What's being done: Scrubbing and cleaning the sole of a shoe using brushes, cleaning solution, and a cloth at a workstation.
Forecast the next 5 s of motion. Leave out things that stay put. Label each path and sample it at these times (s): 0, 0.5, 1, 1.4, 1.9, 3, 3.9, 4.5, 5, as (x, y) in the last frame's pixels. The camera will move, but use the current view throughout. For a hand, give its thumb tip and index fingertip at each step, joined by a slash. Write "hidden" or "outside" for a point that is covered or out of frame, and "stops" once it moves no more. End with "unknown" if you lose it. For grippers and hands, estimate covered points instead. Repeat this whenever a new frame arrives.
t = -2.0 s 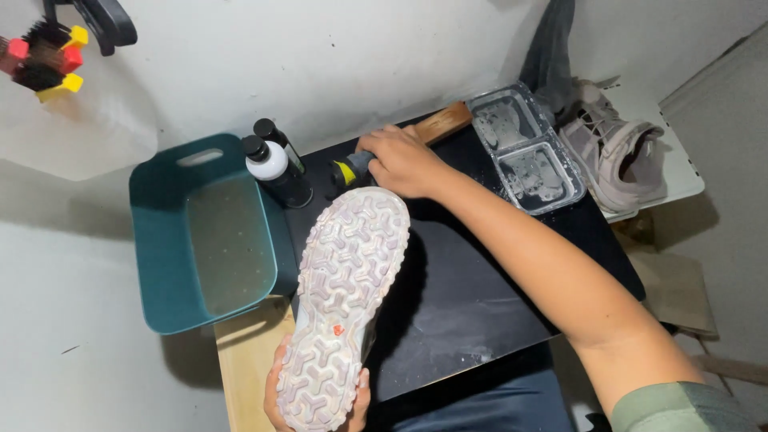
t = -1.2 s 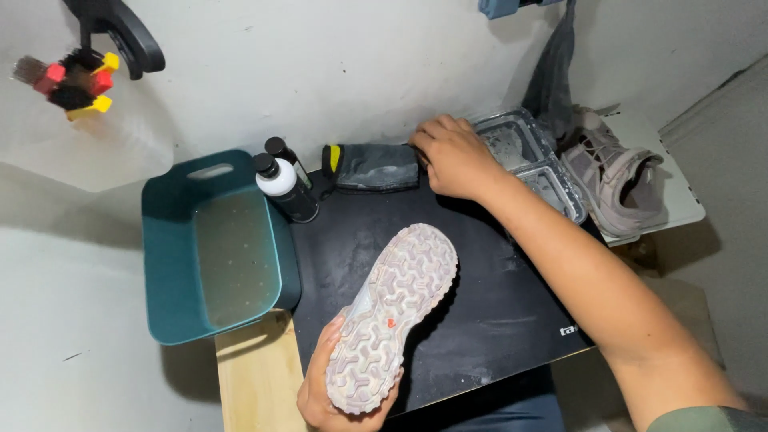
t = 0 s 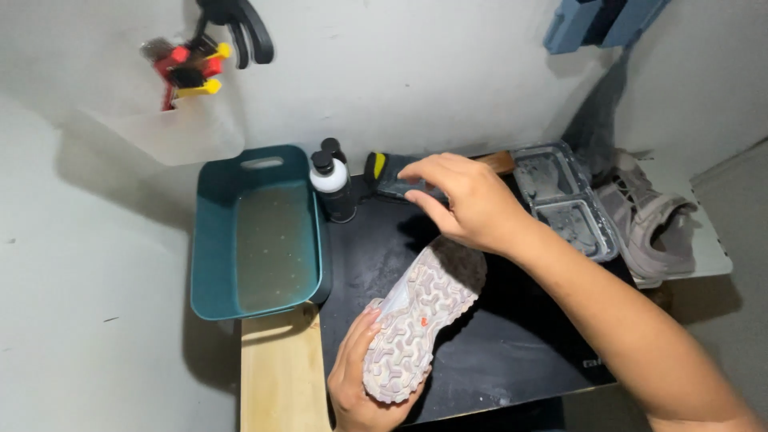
pale pink sneaker with orange mark on sole: (422, 317) (399, 320) (413, 314) (420, 320) (438, 325) (427, 325) (440, 331) (443, 320) (443, 325)
gray and yellow cloth: (401, 174) (401, 174) (401, 174) (401, 174) (401, 174) (407, 158) (491, 392) (418, 383) (521, 380)
thin red brush with gray bristles: (167, 74) (157, 89) (154, 56) (591, 228) (464, 176) (414, 252) stops
left hand: (426, 370)/(377, 326) (401, 378)/(361, 333) (412, 374)/(372, 326) (423, 376)/(371, 332) (438, 388)/(390, 340) (427, 392)/(381, 338) (442, 405)/(390, 346) (396, 381)/(388, 342) (446, 392)/(389, 339)
right hand: (410, 195)/(403, 177) (141, 50)/(116, 26) (289, 61)/(289, 47) (739, 168)/(679, 178) (499, 139)/(515, 143) (419, 170)/(431, 159) (494, 393)/(474, 336) outside/(403, 420) (540, 382)/(540, 343)

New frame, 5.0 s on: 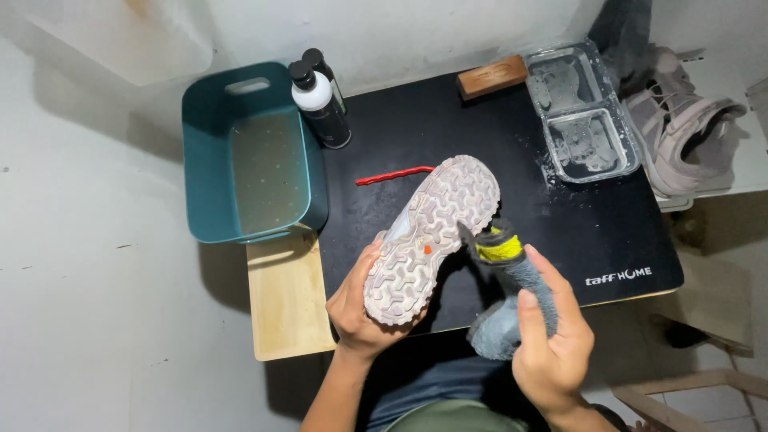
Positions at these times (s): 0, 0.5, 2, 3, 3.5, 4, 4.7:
pale pink sneaker with orange mark on sole: (430, 239) (433, 236) (437, 232) (444, 233) (448, 232) stops
gray and yellow cloth: (510, 292) (439, 266) (448, 276) (451, 271) (431, 258) (462, 282) (476, 206)
left hand: (431, 302)/(374, 253) (433, 309)/(380, 260) (432, 315)/(389, 260) (437, 320)/(392, 259) (435, 312)/(391, 258) (441, 312)/(400, 261) (447, 303)/(401, 257)
right hand: (529, 292)/(533, 255) (442, 307)/(420, 275) (441, 280)/(463, 281) (462, 268)/(479, 273) (427, 266)/(451, 255) (440, 303)/(457, 262) (474, 234)/(491, 201)

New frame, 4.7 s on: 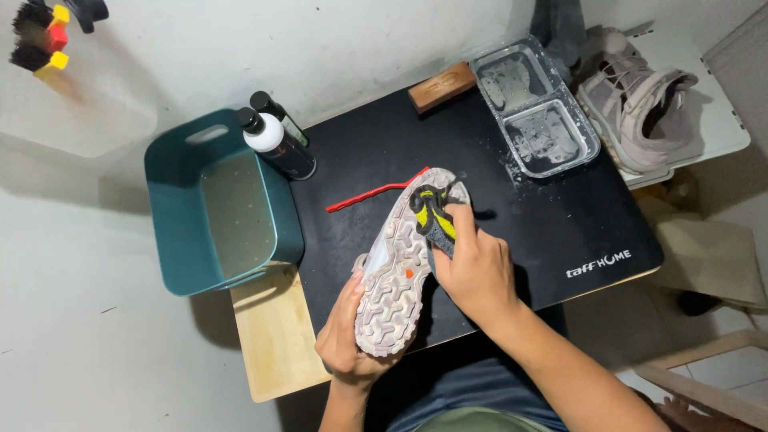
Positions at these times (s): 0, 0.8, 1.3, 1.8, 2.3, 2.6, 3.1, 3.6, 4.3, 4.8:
pale pink sneaker with orange mark on sole: (406, 260) (404, 266) (406, 266) (403, 268) (402, 268) (404, 267) (407, 266) (411, 265) (413, 271) (417, 271)
gray and yellow cloth: (438, 220) (455, 170) (422, 179) (438, 182) (438, 182) (438, 182) (438, 182) (438, 182) (431, 190) (449, 193)
right hand: (440, 248)/(450, 213) (495, 187)/(460, 159) (415, 194)/(418, 179) (420, 238)/(431, 243) (426, 247)/(431, 245) (445, 248)/(448, 248) (489, 251)/(487, 252) (700, 298)/(703, 281) (423, 205)/(425, 169) (462, 211)/(477, 194)

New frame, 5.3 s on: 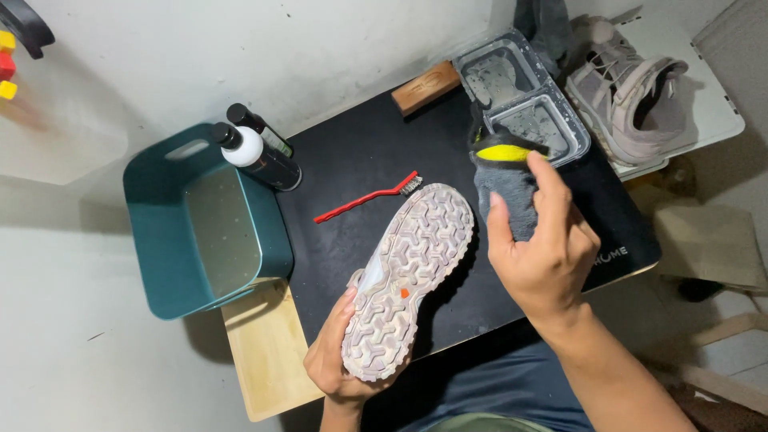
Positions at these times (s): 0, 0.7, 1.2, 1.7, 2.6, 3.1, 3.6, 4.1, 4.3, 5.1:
gray and yellow cloth: (506, 180) (448, 187) (517, 174) (459, 198) (449, 249) (450, 236) (450, 246) (454, 273) (468, 276) (472, 272)
right hand: (497, 194)/(533, 161) (452, 192)/(451, 160) (499, 181)/(531, 143) (454, 207)/(451, 177) (435, 290)/(422, 254) (431, 280)/(430, 238) (434, 281)/(429, 254) (438, 304)/(432, 287) (474, 285)/(464, 263) (474, 282)/(475, 263)

